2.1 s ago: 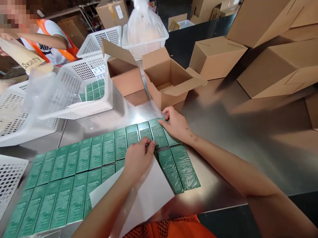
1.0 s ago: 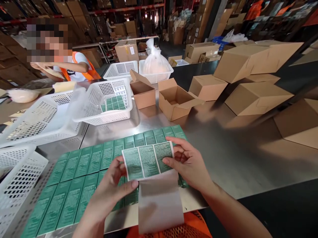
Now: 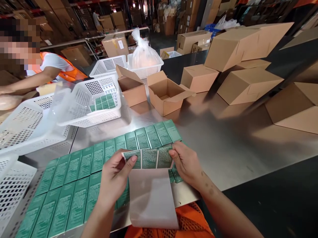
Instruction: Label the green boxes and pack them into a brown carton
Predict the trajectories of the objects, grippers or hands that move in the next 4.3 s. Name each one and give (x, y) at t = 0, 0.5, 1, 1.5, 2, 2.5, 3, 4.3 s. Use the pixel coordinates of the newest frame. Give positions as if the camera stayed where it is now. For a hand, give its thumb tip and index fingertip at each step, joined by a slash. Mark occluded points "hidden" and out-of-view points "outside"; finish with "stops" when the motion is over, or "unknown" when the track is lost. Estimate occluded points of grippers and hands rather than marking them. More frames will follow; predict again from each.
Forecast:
white label backing sheet: (151, 185) (156, 183) (158, 211) (181, 230) (181, 234) (175, 214) (195, 193) (177, 211)
green printed label: (165, 157) (167, 159) (190, 149) (177, 163) (176, 167) stops
green printed label: (150, 159) (153, 158) hidden hidden hidden hidden (190, 156) (202, 156)
green printed label: (132, 159) (139, 158) hidden hidden hidden hidden (179, 150) hidden
left hand: (136, 156)/(135, 156) (139, 148)/(137, 149) (160, 154)/(159, 172) (178, 172)/(177, 186) (176, 175)/(175, 189) (159, 146)/(158, 165) (169, 125)/(168, 140) (181, 167)/(181, 176)
right hand: (170, 149)/(175, 160) (175, 156)/(171, 157) (198, 144)/(197, 143) (174, 151)/(178, 153) (172, 155)/(176, 157) (183, 155)/(183, 141) (226, 221)/(220, 190) (204, 143)/(203, 141)

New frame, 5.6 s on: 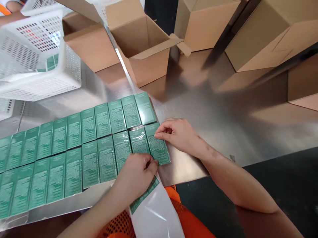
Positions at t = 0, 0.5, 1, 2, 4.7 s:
white label backing sheet: (154, 213) (148, 227) (137, 227) hidden hidden
left hand: (154, 160)/(151, 175) (155, 165)/(148, 183) unknown
right hand: (155, 134)/(156, 136) (150, 137)/(153, 113) (146, 193)/(141, 143) unknown

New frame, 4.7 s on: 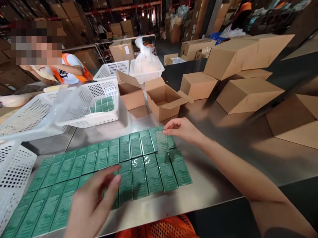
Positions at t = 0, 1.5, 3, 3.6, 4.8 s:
green printed label: (162, 141) (168, 139) (167, 138) (168, 137) hidden
green box: (41, 174) (41, 174) (41, 174) (37, 172) (84, 157)
green box: (18, 215) (18, 215) (18, 215) outside (72, 194)
green box: (53, 169) (53, 169) (53, 169) (51, 168) (96, 156)
green box: (36, 211) (36, 211) (36, 211) (32, 216) (83, 193)
green box: (66, 166) (66, 166) (66, 166) (64, 166) (107, 154)
green box: (52, 207) (52, 207) (52, 207) (45, 208) (96, 191)
green box: (78, 163) (78, 163) (78, 163) (76, 162) (117, 154)
green box: (66, 203) (66, 203) (66, 203) (63, 203) (106, 191)
green box: (90, 159) (90, 159) (90, 159) (89, 158) (129, 150)
green box: (83, 182) (83, 182) (83, 182) (80, 197) (119, 187)
green box: (102, 155) (102, 155) (102, 155) (99, 155) (135, 149)
green box: (97, 191) (97, 191) (97, 191) (96, 191) (132, 185)
green box: (113, 151) (113, 151) (113, 151) (110, 152) (143, 147)
green box: (111, 182) (111, 182) (111, 182) (114, 185) (154, 180)
green box: (125, 148) (125, 148) (125, 148) (124, 147) (151, 148)
green box: (126, 182) (126, 182) (126, 182) (128, 180) (158, 175)
green box: (140, 178) (140, 178) (140, 178) (145, 174) hidden
right hand: (162, 133)/(165, 130) (166, 133)/(165, 122) (171, 138)/(173, 125) (165, 144)/(169, 129) (147, 141)/(140, 123)

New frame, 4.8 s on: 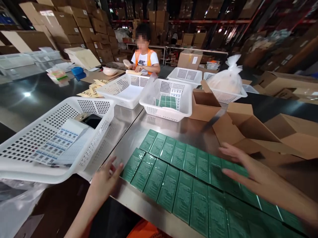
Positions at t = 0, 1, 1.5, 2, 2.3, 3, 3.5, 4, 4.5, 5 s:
green box: (149, 141) (139, 135) stops
green box: (133, 165) (123, 156) (119, 157) stops
green box: (158, 145) (158, 145) (158, 145) (145, 138) stops
green box: (144, 172) (144, 172) (144, 172) (130, 165) (128, 163) stops
green box: (167, 149) (167, 149) (167, 149) (167, 149) (167, 149) (165, 150) (150, 141) stops
green box: (155, 180) (155, 180) (155, 180) (155, 180) (155, 180) (154, 179) (134, 166) stops
left hand: (122, 162)/(117, 158) (118, 168)/(118, 160) (130, 189)/(125, 206) (128, 183)/(123, 197) (126, 178)/(123, 191) (152, 189)/(146, 212) (133, 183)/(125, 198) (128, 182)/(114, 191) (130, 175)/(109, 168) (159, 203)/(165, 220)
right hand: (227, 170)/(224, 146) (144, 136)/(139, 129) (155, 143)/(154, 132) (150, 141)/(150, 129) (148, 140)/(149, 129) (166, 152)/(171, 145) (153, 144)/(154, 133) (151, 154)/(155, 123) (142, 161)/(149, 127) (177, 155)/(177, 144)

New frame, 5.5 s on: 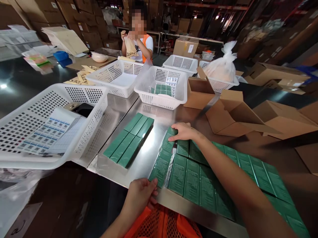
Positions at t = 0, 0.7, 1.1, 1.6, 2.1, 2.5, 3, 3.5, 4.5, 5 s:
green box: (169, 140) (151, 130) stops
green box: (160, 169) (137, 155) stops
green box: (183, 147) (183, 147) (183, 147) (182, 145) (158, 133) stops
green box: (178, 175) (178, 175) (178, 175) (174, 176) (146, 160) stops
green box: (196, 153) (196, 153) (196, 153) (196, 153) (196, 153) (196, 153) (196, 153) (190, 148) (163, 137) (163, 137)
green box: (192, 181) (192, 181) (192, 181) (192, 181) (192, 181) (192, 181) (192, 181) (185, 179) (152, 165) (152, 165)
green box: (214, 155) (214, 155) (214, 155) (214, 155) (214, 155) (214, 155) (214, 155) (214, 155) (214, 155) (199, 154)
green box: (207, 188) (207, 188) (207, 188) (207, 188) (207, 188) (207, 188) (207, 188) (207, 188) (207, 188) (194, 185)
left hand: (159, 179)/(155, 191) (137, 171)/(132, 182) (143, 183)/(135, 195) (169, 185)/(158, 205) (146, 174)/(137, 188) (146, 172)/(140, 187) (167, 200)/(157, 214) (180, 189)/(172, 207) (182, 214)/(175, 210) (190, 215)/(202, 208)
right hand: (168, 141)/(172, 133) (153, 137)/(156, 123) (163, 136)/(163, 113) (180, 148)/(179, 136) (159, 140)/(161, 125) (156, 151)/(161, 119) (185, 144)/(182, 125) (190, 148)/(195, 141) (193, 142)/(191, 125) (191, 148)/(192, 143)

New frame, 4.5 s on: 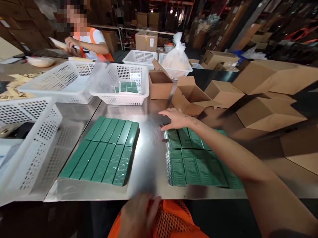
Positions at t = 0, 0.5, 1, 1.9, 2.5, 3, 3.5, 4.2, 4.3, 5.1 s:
green box: (173, 139) (163, 140) (139, 135) stops
green box: (177, 167) (166, 169) (134, 166) stops
green box: (185, 138) (185, 138) (185, 138) (185, 139) (148, 134) stops
green box: (191, 167) (191, 167) (191, 167) (186, 165) (144, 162) (143, 162) (144, 168) stops
green box: (196, 139) (196, 139) (196, 139) (196, 139) (196, 139) (196, 139) (198, 141) (157, 136) (157, 136) (160, 130)
green box: (205, 168) (205, 168) (205, 168) (205, 168) (205, 168) (205, 168) (205, 168) (155, 164) (155, 165) (156, 171)
left hand: (157, 199)/(153, 198) (166, 196)/(175, 185) (136, 191)/(139, 184) (192, 188)/(198, 175) (144, 186)/(151, 176) (142, 185)/(152, 175) (187, 200)/(196, 187) (158, 192)/(160, 183) (156, 192)/(159, 183) (193, 140)/(192, 133)
right hand: (160, 131)/(157, 115) (160, 136)/(161, 131) (142, 144)/(140, 125) (180, 138)/(181, 129) (151, 137)/(148, 123) (148, 147)/(146, 122) (185, 136)/(180, 122) (159, 144)/(157, 125) (158, 144)/(156, 124) (217, 190)/(223, 179)

